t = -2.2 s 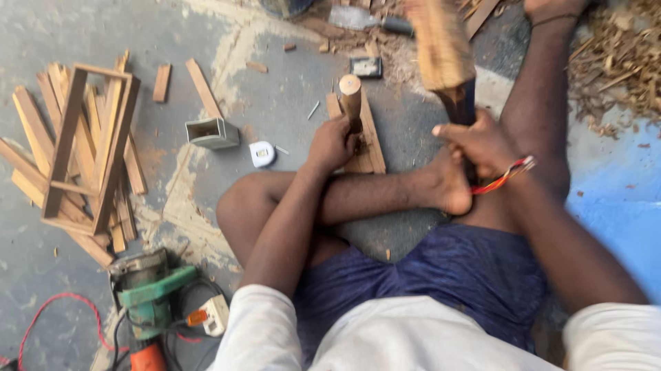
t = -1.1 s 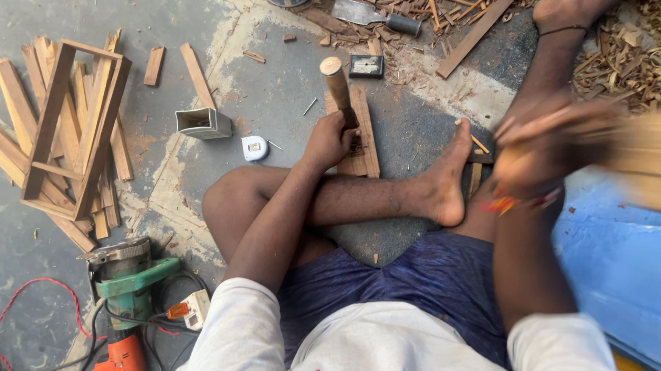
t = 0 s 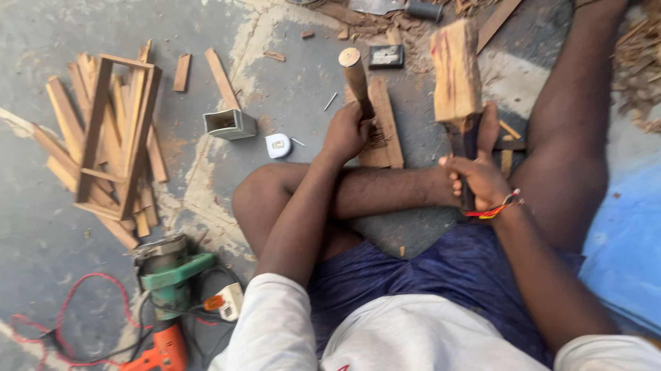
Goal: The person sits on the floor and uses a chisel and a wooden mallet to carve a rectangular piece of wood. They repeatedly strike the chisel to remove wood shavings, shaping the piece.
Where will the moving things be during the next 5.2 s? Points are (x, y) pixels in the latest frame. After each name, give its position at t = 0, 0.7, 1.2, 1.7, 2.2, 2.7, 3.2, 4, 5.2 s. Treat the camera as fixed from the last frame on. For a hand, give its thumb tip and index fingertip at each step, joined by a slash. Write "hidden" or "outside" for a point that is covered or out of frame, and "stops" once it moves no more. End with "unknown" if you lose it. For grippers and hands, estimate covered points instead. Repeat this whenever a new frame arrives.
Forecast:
wooden mallet: (459, 101) (457, 77) (457, 56) (454, 104) outside (430, 38) (461, 102) hidden (531, 116)
wooden-handled chisel: (357, 82) (379, 82) (381, 118) (359, 81) (363, 77) (380, 93) (343, 74) (371, 73) (356, 79)
left hand: (366, 119)/(363, 112) (376, 120)/(374, 110) (375, 128)/(380, 119) (371, 117)/(370, 107) (379, 116)/(374, 107) (374, 120)/(376, 109) (365, 111)/(361, 100) (373, 114)/(371, 103) (365, 116)/(364, 106)
right hand: (443, 158)/(453, 161) (538, 57)/(546, 47) (457, 131)/(484, 97) (441, 166)/(451, 168) (549, 110)/(561, 105) (494, 68)/(505, 43) (447, 163)/(449, 168) (565, 56)/(567, 55) (461, 167)/(469, 155)

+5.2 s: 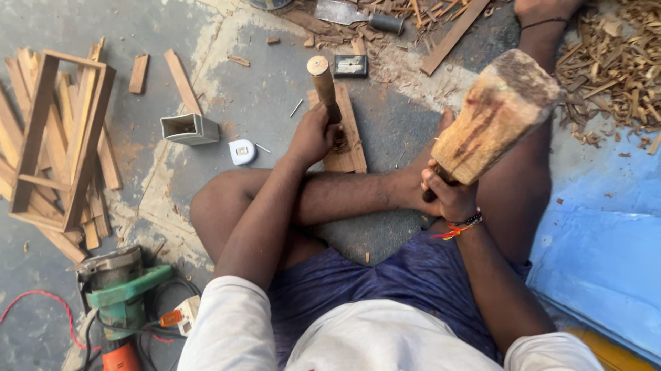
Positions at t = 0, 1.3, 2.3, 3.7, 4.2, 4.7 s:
wooden mallet: (487, 126) (490, 116) (419, 101) (432, 100) stops
wooden-handled chisel: (325, 89) (330, 80) (329, 86) (344, 81) (356, 82) (344, 84)
left hand: (335, 125)/(334, 115) (345, 119)/(339, 112) (348, 135)/(344, 126) (339, 121)/(343, 109) (358, 126)/(360, 113) (353, 123)/(351, 114)
right hand: (427, 173)/(434, 162) (446, 173)/(454, 166) (417, 155)/(423, 157) (431, 147)/(436, 151) stops

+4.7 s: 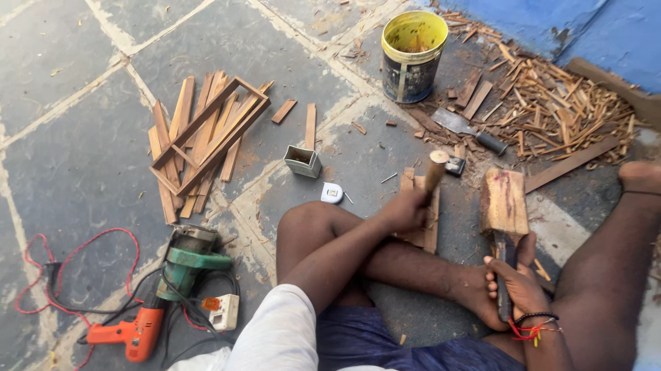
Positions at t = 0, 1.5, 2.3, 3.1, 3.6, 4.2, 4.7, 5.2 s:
wooden mallet: (504, 225) (499, 218) (504, 218) (502, 219) (499, 219) (500, 219) (497, 220) (632, 214)
wooden-handled chisel: (433, 177) (438, 197) (403, 160) (409, 168) (416, 160) (430, 162) (429, 160) (430, 186)
left hand: (427, 211)/(428, 203) (424, 234)/(426, 225) (410, 193)/(412, 189) (409, 198)/(413, 188) (412, 194)/(415, 187) (420, 202)/(419, 192) (421, 200)/(419, 189) (412, 206)/(419, 201)
right hand: (488, 259)/(492, 268) (485, 249)/(488, 254) (487, 250)/(488, 257) (489, 250)/(489, 255) (487, 251)/(488, 259) (489, 250)/(487, 256) (488, 251)/(485, 256) (546, 220)/(567, 226)

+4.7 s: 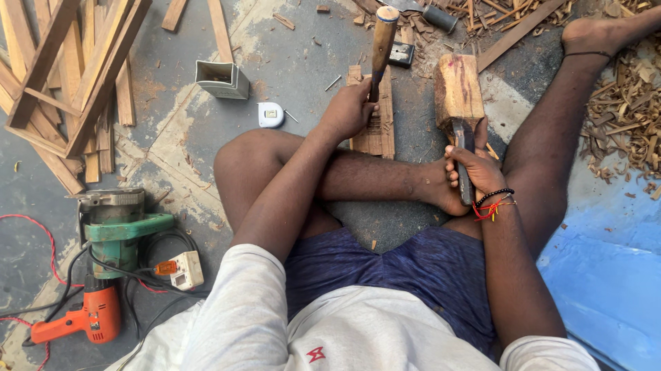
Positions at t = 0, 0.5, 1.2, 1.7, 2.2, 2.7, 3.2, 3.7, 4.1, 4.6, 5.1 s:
wooden mallet: (460, 111) (625, 86) (465, 98) (649, 100) (433, 87) (457, 153) (429, 144) (431, 144) (428, 146) stops
wooden-handled chisel: (381, 49) (385, 85) (361, 56) (374, 80) (346, 69) (319, 57) (337, 89) (342, 85) (353, 95) (352, 88) (355, 90)
left hand: (376, 104)/(373, 91) (368, 114)/(374, 106) (366, 104)/(365, 95) (367, 116)/(366, 109) (362, 125)/(364, 117) (361, 90)/(356, 85) (372, 114)/(366, 105) (375, 108)/(369, 99) (376, 114)/(378, 104) (380, 122)/(374, 111) (378, 123)/(373, 114)
right hand: (451, 148)/(449, 153) (523, 108)/(548, 113) (442, 162)/(455, 153) (580, 134)/(564, 102) (484, 90)/(495, 73) (432, 177)/(433, 178) (412, 174)/(413, 172) (417, 170)/(416, 174) (415, 173)/(415, 176) stops

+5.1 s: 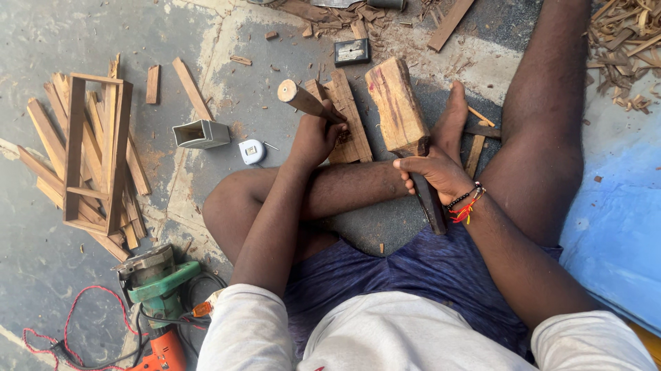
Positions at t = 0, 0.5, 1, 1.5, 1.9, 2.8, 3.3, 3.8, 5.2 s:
wooden mallet: (403, 130) (441, 93) (396, 73) (432, 112) (430, 110) (427, 114) (430, 113) (473, 59) (432, 121)
wooden-handled chisel: (308, 102) (334, 100) (337, 98) (321, 71) (323, 104) (321, 109) (322, 96) (348, 96) (332, 95)
right hand: (398, 163)/(401, 167) (409, 144)/(421, 128) (418, 121)/(417, 86) (420, 150)/(422, 155) (419, 145)/(420, 152) (418, 147)/(420, 154) (416, 151)/(418, 152) (426, 77)/(443, 39) (419, 162)/(426, 156)

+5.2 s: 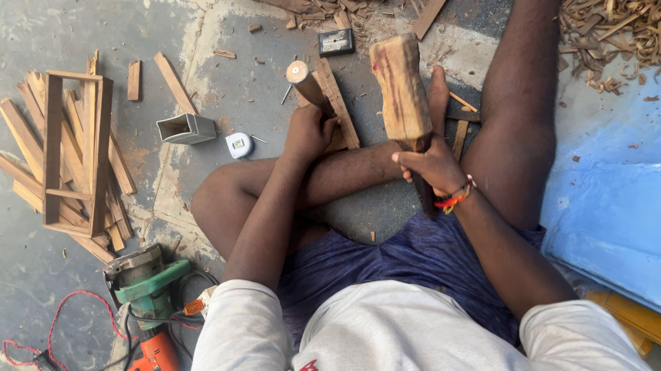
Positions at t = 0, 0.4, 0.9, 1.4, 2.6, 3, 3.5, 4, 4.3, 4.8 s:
wooden mallet: (406, 113) (493, 15) (426, 78) (415, 90) (412, 91) (413, 89) (451, 65) (383, 25) (393, 90) (406, 110)
wooden-handled chisel: (311, 90) (324, 83) (325, 91) (327, 93) (300, 92) (300, 95) (339, 103) (329, 105) (287, 87) (305, 104)
left hand: (335, 120)/(326, 118) (337, 119)/(325, 115) (330, 121)/(325, 110) (334, 118)/(330, 111) (317, 133)/(313, 128) (316, 125)/(316, 122) (329, 130)/(327, 125) (330, 130)/(327, 126) (318, 122)/(317, 115) (319, 131)/(318, 124)
right hand: (395, 153)/(401, 147) (417, 37)/(421, 36) (396, 124)/(402, 121) (403, 124)/(408, 131) (405, 124)/(404, 128) (403, 124)/(404, 129) (408, 131)/(421, 113) (401, 80)/(403, 54) (400, 142)/(404, 126) (402, 150)/(403, 155)

